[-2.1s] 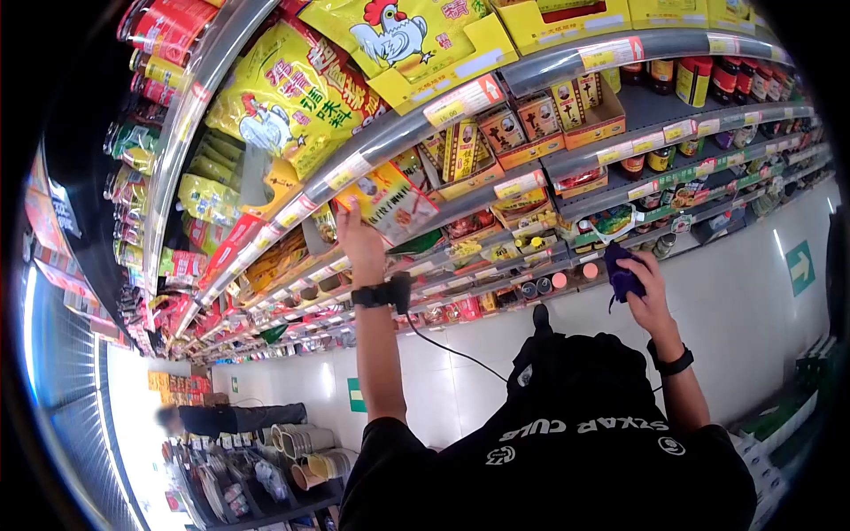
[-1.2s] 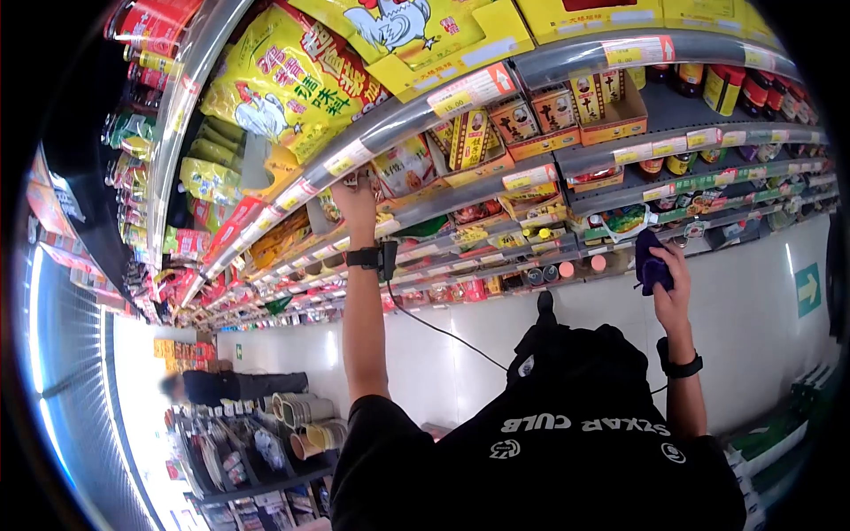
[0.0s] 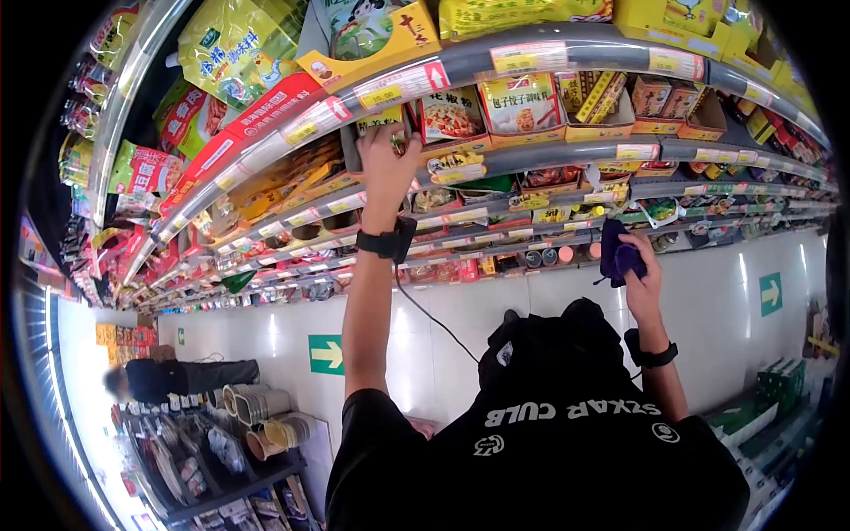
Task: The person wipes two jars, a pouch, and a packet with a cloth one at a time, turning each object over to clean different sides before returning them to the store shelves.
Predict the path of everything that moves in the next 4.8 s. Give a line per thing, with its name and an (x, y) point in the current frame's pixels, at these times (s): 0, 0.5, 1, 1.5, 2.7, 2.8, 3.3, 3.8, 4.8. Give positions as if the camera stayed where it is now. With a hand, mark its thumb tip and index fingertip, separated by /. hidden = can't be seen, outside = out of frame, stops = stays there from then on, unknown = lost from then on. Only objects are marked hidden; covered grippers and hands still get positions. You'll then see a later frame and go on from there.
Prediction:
orange-yellow stew seasoning packet: hidden hidden (303, 167) (313, 160) (453, 249) (467, 259) (541, 247) (570, 236) (575, 269)
purple cloth: (619, 252) (594, 237) (580, 222) (588, 232) (554, 240) (561, 243) (623, 247) (697, 264) (594, 274)
left hand: (416, 138)/(401, 124) (383, 153)/(376, 148) (303, 177)/(281, 184) (293, 158)/(284, 167) (427, 256)/(435, 237) (440, 259)/(448, 240) (504, 241)/(512, 224) (555, 235)/(577, 222) (552, 254)/(597, 253)
right hand: (627, 269)/(622, 239) (605, 253)/(597, 221) (592, 235)/(584, 203) (600, 243)/(597, 212) (561, 246)/(553, 220) (561, 244)/(560, 222) (627, 254)/(626, 225) (700, 277)/(704, 247) (587, 312)/(585, 273)

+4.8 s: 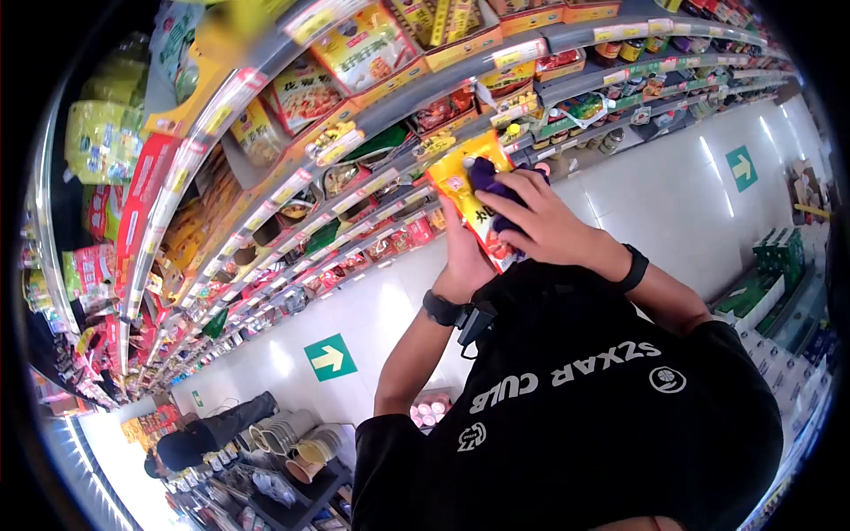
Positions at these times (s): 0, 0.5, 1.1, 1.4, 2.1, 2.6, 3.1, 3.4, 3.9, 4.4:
orange-yellow stew seasoning packet: (475, 196) (429, 271) (392, 289) (430, 298) (428, 274) (442, 214) (500, 171) (504, 151) (461, 185) (401, 190)
purple cloth: (495, 195) (435, 250) (388, 300) (390, 263) (421, 245) (469, 216) (540, 179) (538, 170) (471, 153) (414, 179)
left hand: (441, 190)/(497, 171) (395, 240)/(446, 222) (369, 268)/(406, 251) (397, 275)/(425, 254) (390, 253)/(431, 233) (393, 205)/(447, 165) (446, 157)/(494, 121) (451, 135)/(502, 105) (438, 158)/(472, 152) (370, 172)/(393, 141)
right hand: (505, 238)/(483, 196) (445, 264)/(419, 249) (397, 303)/(377, 299) (405, 276)/(382, 269) (439, 261)/(418, 254) (486, 229)/(475, 225) (551, 194)/(545, 187) (552, 192)/(546, 186) (472, 158)/(464, 148) (425, 194)/(411, 184)

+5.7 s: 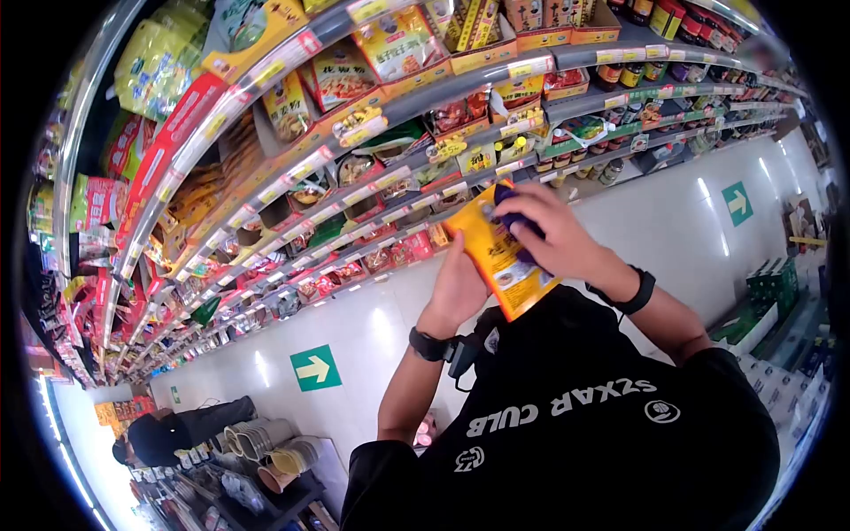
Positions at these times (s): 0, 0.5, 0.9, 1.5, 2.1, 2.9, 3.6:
orange-yellow stew seasoning packet: (502, 252) (449, 323) (389, 348) (392, 280) (472, 184) (422, 159) (457, 195)
purple cloth: (514, 212) (437, 327) (382, 366) (433, 298) (510, 206) (473, 160) (490, 187)
left hand: (458, 227)/(493, 214) (418, 313)/(454, 294) (355, 366)/(383, 332) (352, 305)/(374, 272) (464, 200)/(477, 185) (418, 169)/(442, 158) (451, 220)/(468, 207)
right hand: (520, 227)/(504, 212) (443, 331)/(425, 323) (408, 376)/(390, 381) (452, 313)/(433, 307) (525, 222)/(516, 207) (484, 174)/(472, 153) (500, 202)/(488, 184)

